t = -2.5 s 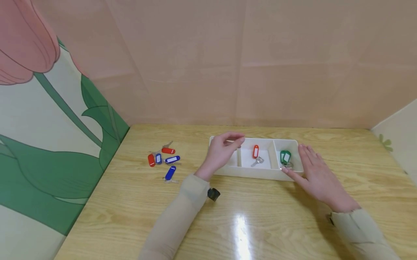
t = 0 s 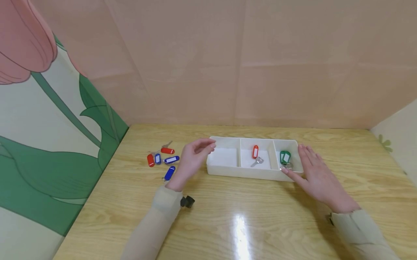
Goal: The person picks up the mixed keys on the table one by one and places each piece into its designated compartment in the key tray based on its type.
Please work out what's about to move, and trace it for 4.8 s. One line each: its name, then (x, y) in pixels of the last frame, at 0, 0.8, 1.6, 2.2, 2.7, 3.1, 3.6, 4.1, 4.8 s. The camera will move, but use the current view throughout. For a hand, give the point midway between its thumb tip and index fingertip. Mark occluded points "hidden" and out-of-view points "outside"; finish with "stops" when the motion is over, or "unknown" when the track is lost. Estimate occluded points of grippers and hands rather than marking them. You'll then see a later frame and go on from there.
left hand: (222, 143) (208, 142) (195, 143) (188, 142) (182, 139) (179, 137) (176, 134) (177, 136) (176, 145)

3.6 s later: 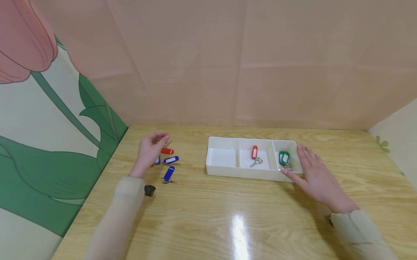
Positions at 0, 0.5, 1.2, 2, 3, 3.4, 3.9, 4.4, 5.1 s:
key with red tag: (167, 151) (167, 151) (169, 151) (177, 155) (180, 153) (180, 150) (180, 145) (179, 140) (185, 139)
left hand: (176, 134) (176, 137) (176, 145) (184, 155) (187, 153) (188, 150) (187, 144) (186, 137) (192, 135)

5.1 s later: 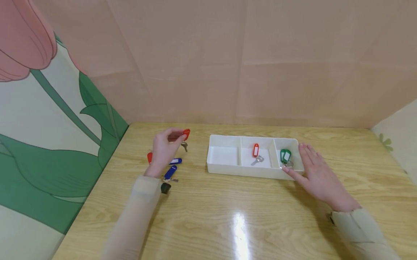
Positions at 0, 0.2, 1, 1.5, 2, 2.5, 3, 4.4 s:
key with red tag: (186, 137) (188, 137) (191, 138) (193, 139) (196, 138) (200, 137) (206, 136) (225, 139)
left hand: (193, 134) (194, 134) (198, 135) (200, 136) (203, 136) (206, 135) (212, 134) (232, 137)

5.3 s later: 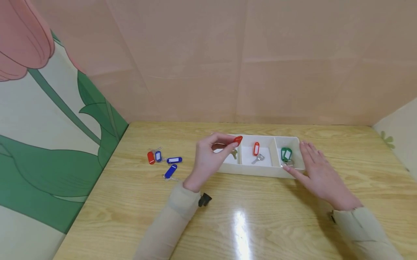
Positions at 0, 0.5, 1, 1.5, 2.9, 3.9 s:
key with red tag: (237, 143) (243, 144) (249, 141) (254, 138) (254, 144) (255, 155)
left hand: (244, 142) (250, 143) (257, 140) (261, 136) (262, 144) (257, 141)

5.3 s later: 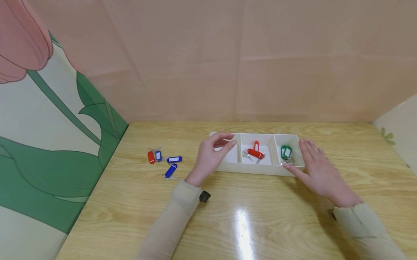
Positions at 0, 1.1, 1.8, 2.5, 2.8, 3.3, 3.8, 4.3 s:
left hand: (242, 139) (226, 140) (216, 139) (207, 139) (204, 141) (198, 142) (190, 143) (184, 143)

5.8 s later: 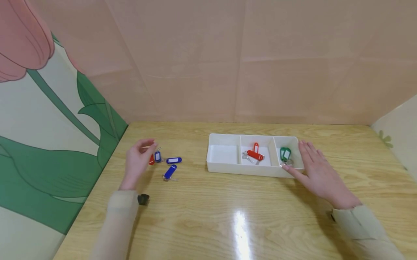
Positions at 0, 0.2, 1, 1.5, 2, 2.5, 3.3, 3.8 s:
left hand: (162, 142) (159, 142) (155, 149) (159, 154) (160, 156) (160, 159) (158, 161) (155, 152)

